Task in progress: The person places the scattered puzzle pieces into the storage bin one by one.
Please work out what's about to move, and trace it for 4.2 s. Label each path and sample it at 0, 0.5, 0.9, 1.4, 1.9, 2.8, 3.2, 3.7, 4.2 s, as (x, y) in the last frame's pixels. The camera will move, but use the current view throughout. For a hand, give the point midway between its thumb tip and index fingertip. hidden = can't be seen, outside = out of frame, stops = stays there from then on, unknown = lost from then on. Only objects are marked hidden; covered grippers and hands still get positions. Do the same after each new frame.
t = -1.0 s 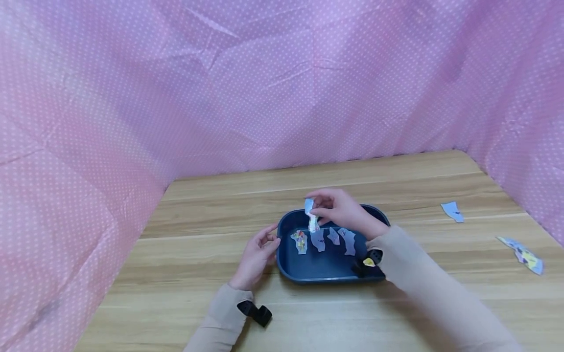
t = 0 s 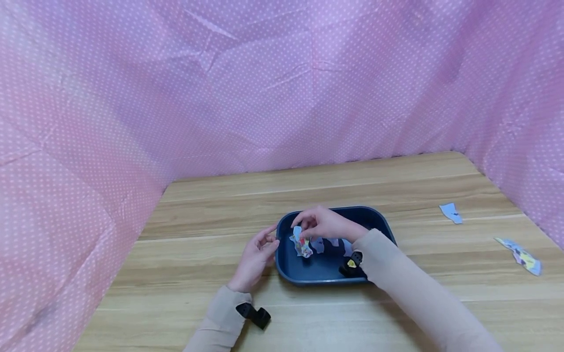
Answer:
narrow blue puzzle piece with red floral pattern: (301, 242) (306, 260) (306, 265) stops
right hand: (293, 233) (294, 255) (295, 262) (294, 265) (292, 264) (293, 249) (302, 233) (320, 218) (353, 208)

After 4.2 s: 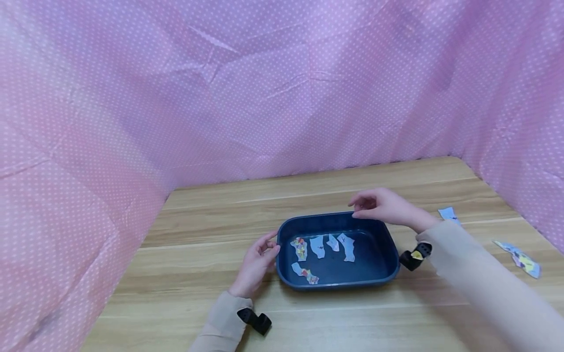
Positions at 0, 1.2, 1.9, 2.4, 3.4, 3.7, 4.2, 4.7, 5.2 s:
plain light blue puzzle piece: (449, 214) hidden (445, 212) (446, 213) (448, 216) (448, 219) (450, 220) (453, 223) (451, 229)
right hand: (351, 211) (427, 209) (442, 212) (446, 214) (445, 218) (447, 220) (448, 219) (453, 218) (452, 223)

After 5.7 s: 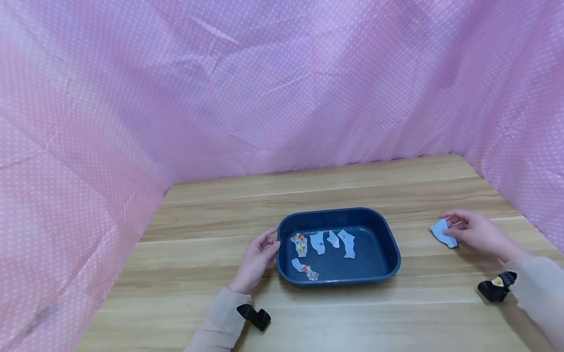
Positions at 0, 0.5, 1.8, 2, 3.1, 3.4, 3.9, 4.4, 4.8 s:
plain light blue puzzle piece: (442, 233) (427, 233) (381, 218) (368, 216) (333, 219) (328, 219) (323, 224) (324, 242) (330, 258)
right hand: (443, 226) (429, 227) (383, 212) (370, 211) (334, 212) (329, 212) (324, 217) (324, 235) (322, 253)

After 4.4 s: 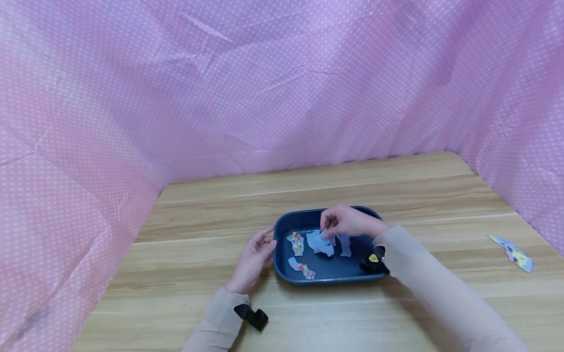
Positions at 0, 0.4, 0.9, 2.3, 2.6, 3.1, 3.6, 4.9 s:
plain light blue puzzle piece: (322, 243) (328, 260) (326, 264) (328, 269) stops
right hand: (322, 236) (320, 254) (319, 259) (323, 266) (323, 265) (319, 252) (320, 232) (394, 216)

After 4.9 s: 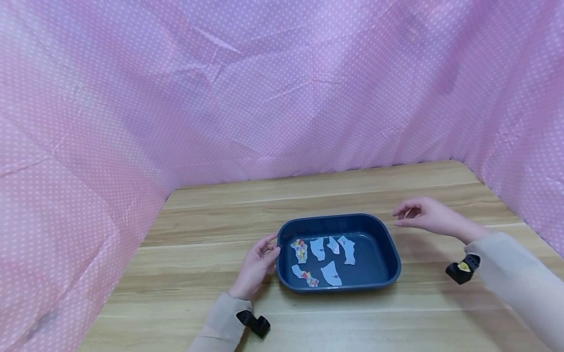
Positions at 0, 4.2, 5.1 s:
long yellow and purple puzzle piece: hidden (496, 258) (445, 246)
right hand: (397, 222) (492, 248) (444, 241)

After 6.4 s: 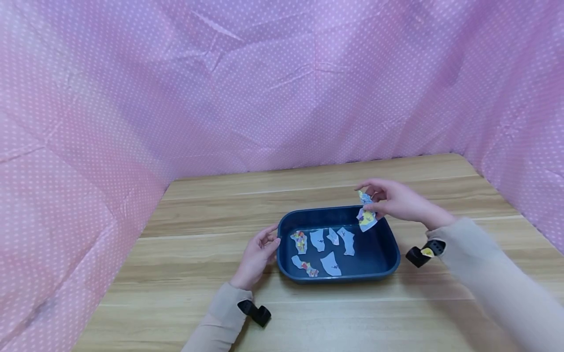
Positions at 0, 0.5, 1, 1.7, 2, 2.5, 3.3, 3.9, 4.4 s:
long yellow and purple puzzle piece: (367, 210) (345, 217) (335, 227) (354, 254) (360, 260) (361, 263) stops
right hand: (360, 201) (343, 204) (333, 215) (350, 242) (356, 247) (358, 251) stops

